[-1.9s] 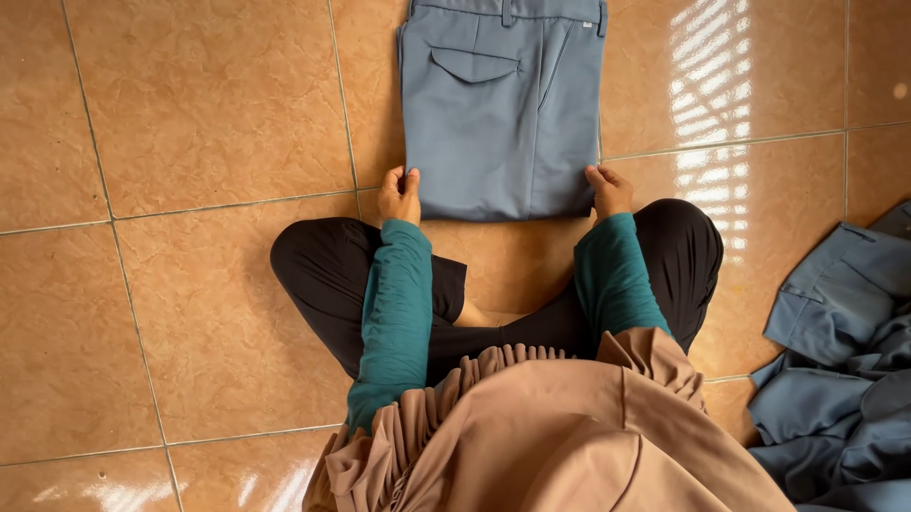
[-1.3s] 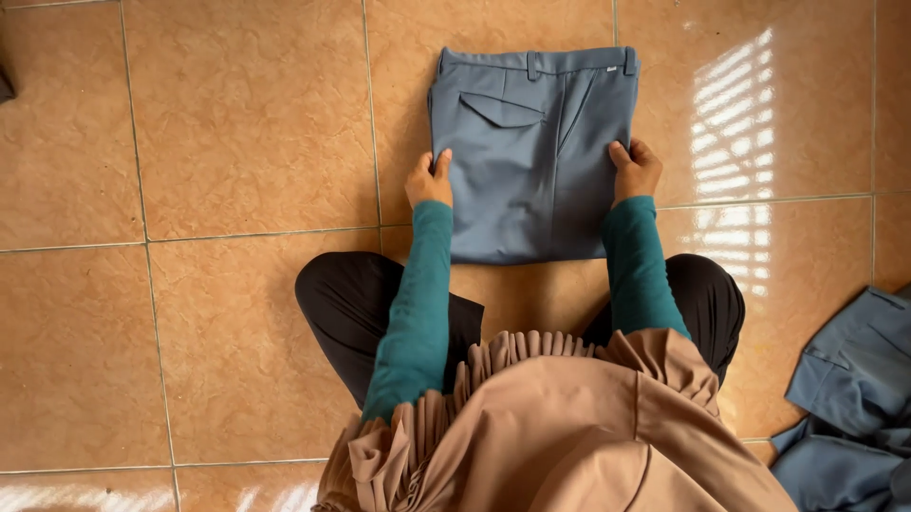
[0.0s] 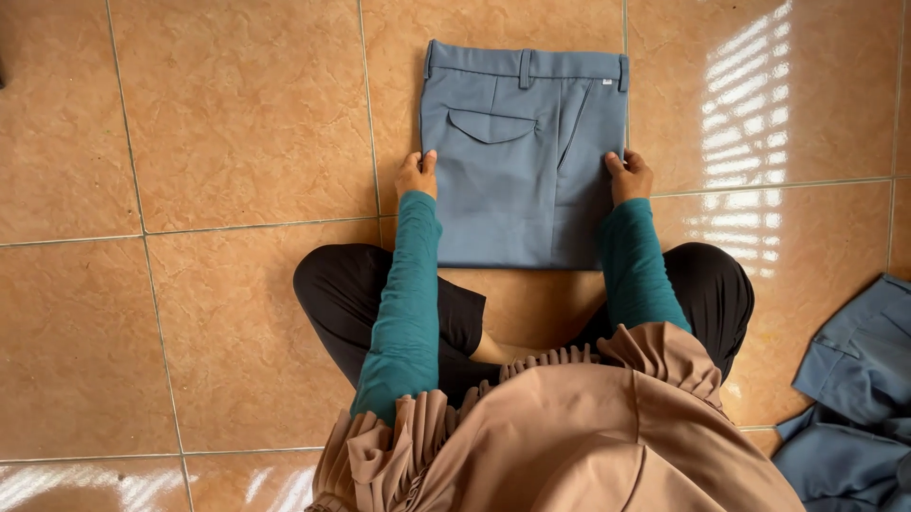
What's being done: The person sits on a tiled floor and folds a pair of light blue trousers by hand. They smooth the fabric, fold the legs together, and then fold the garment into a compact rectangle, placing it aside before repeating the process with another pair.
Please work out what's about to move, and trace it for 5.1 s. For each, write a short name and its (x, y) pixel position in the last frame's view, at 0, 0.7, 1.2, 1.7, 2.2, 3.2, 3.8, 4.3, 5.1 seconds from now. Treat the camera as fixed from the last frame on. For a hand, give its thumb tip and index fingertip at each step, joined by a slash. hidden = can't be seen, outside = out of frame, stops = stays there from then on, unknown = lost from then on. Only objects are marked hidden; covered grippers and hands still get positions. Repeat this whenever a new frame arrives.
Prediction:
left hand: (434, 151)/(425, 157) (431, 203)/(420, 203) (433, 213)/(413, 204) (422, 215)/(398, 201) (496, 213)/(483, 185) (535, 94)/(527, 57) (511, 75)/(479, 45) (440, 130)/(407, 112) (433, 187)/(398, 177)
right hand: (609, 151)/(614, 148) (603, 207)/(603, 210) (600, 238)/(619, 201) (606, 226)/(620, 201) (559, 211)/(580, 184) (550, 74)/(569, 43) (547, 70)/(568, 41) (542, 72)/(566, 42) (619, 193)/(649, 179)

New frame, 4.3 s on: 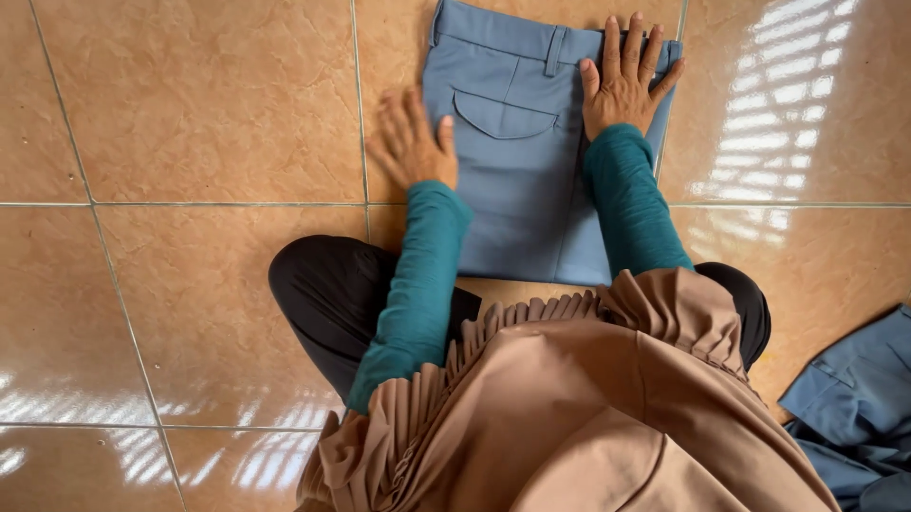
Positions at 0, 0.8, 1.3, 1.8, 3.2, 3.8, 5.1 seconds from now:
light blue trousers: (538, 148) (538, 148) (538, 148) (557, 162) (194, 299) (190, 318) (176, 344)
left hand: (447, 117)/(407, 90) (434, 183)/(393, 172) (526, 232)/(505, 196) (482, 196)/(432, 182) (138, 290)/(114, 287) (135, 348)/(108, 345) (227, 282)/(202, 277)
right hand: (581, 62)/(615, 19) (647, 211)/(683, 196) (595, 236)/(626, 210) (626, 211)/(659, 196) (235, 324)/(253, 284) (260, 348)/(291, 310) (223, 290)/(224, 247)

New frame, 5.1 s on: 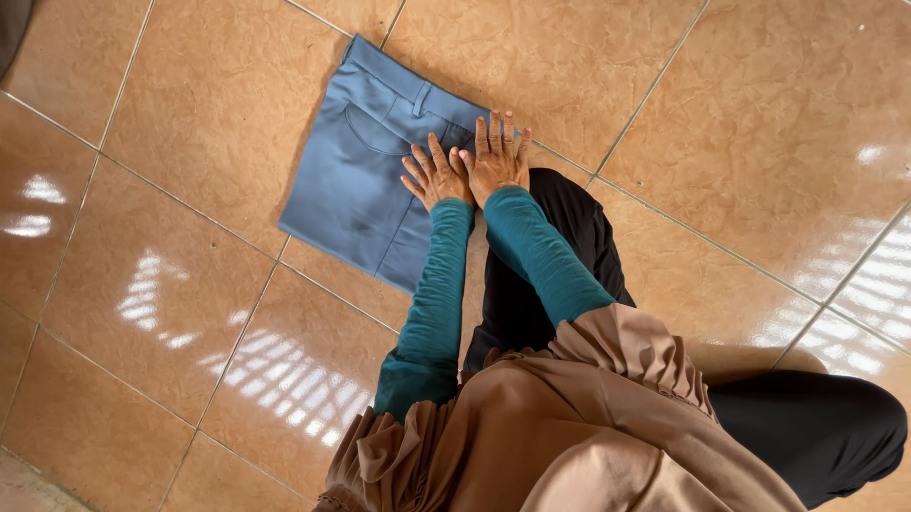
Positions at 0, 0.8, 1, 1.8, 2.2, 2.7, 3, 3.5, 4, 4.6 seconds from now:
left hand: (455, 150)/(430, 136) (593, 119)/(575, 88) (685, 155)/(674, 118) outside outside outside outside (902, 470)/(902, 448) outside outside/(895, 358)
right hand: (462, 150)/(481, 120) (605, 124)/(643, 104) (694, 158)/(738, 144) outside outside outside outside outside outside outside

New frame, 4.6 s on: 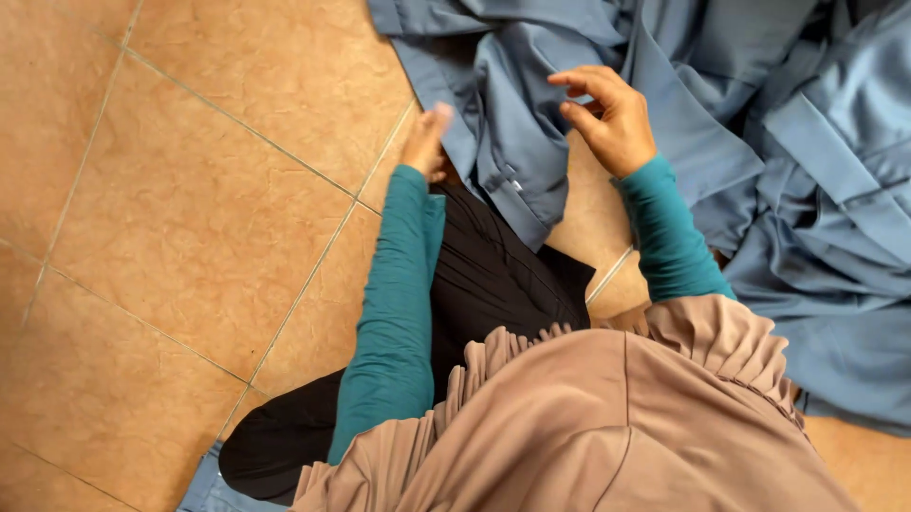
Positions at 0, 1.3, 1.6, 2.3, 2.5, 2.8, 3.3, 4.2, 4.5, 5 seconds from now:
light blue trousers: (524, 107) (475, 23) (418, 10) (455, 38) (481, 32) (436, 56) (264, 233) (243, 290) (226, 301) (232, 281)
left hand: (442, 105)/(439, 110) (376, 101)/(370, 108) (317, 36)/(300, 22) (341, 121)/(344, 127) (325, 133)/(343, 145) (287, 201)/(305, 210) (200, 367)/(239, 371) (215, 325)/(250, 312) (214, 326)/(228, 314) (181, 335)/(200, 309)
right hand: (564, 109)/(551, 80) outside outside (349, 146)/(353, 149) (385, 153)/(382, 152) (409, 133)/(404, 130) (279, 305)/(263, 304) (374, 201)/(348, 191) (327, 121)/(300, 128) (360, 239)/(310, 208)

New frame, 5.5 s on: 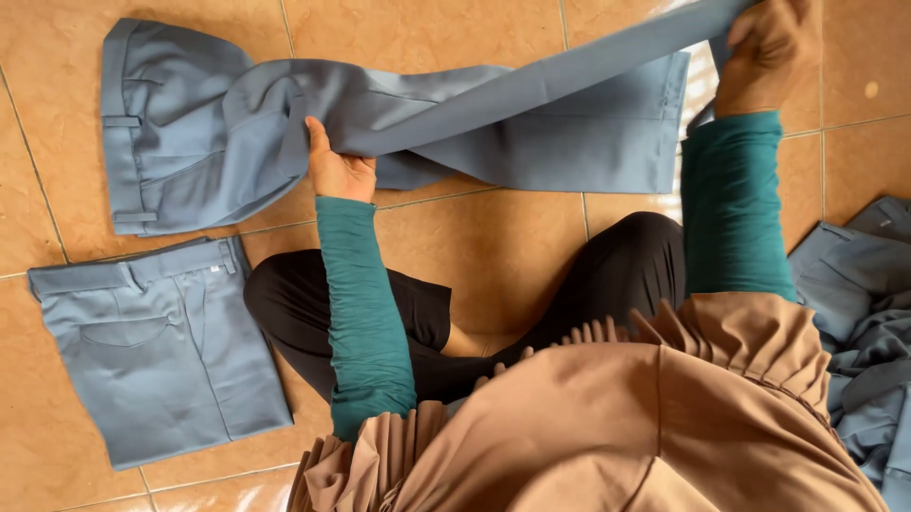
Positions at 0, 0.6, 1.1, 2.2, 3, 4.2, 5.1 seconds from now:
light blue trousers: (391, 125) (380, 125) (375, 137) (382, 76) (336, 145) (343, 137) (343, 137)
left hand: (307, 116)/(330, 107) (301, 139)/(331, 131) (288, 152)/(327, 145) (284, 87)/(283, 121) (374, 170)/(383, 160) (413, 121)/(415, 102) (486, 157)/(476, 123)
right hand: (757, 49)/(733, 47) (504, 214)/(513, 173) (613, 145)/(609, 118) (655, 110)/(640, 112) (564, 145)/(575, 139) (555, 141)/(577, 108) (505, 155)/(521, 122)

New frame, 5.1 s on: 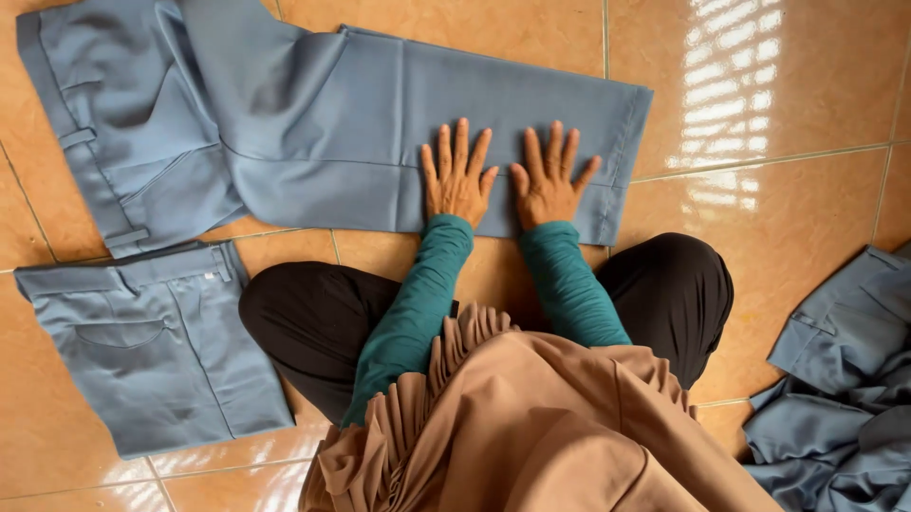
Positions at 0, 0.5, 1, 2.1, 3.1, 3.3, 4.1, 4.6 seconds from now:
light blue trousers: (330, 135) (334, 137) (352, 180) (420, 136) (418, 135) (418, 135) (418, 135) (419, 151)
left hand: (493, 166)/(484, 128) (438, 170)/(410, 142) (497, 179)/(469, 156) (468, 150)/(454, 146) (527, 130)/(512, 92) (462, 133)/(448, 100) (463, 162)/(466, 141) (293, 179)/(243, 181)
right hand: (515, 164)/(535, 128) (605, 173)/(659, 146) (684, 207)/(679, 180) (525, 158)/(526, 138) (573, 113)/(591, 79) (622, 110)/(648, 80) (599, 134)/(631, 86) (315, 160)/(308, 142)

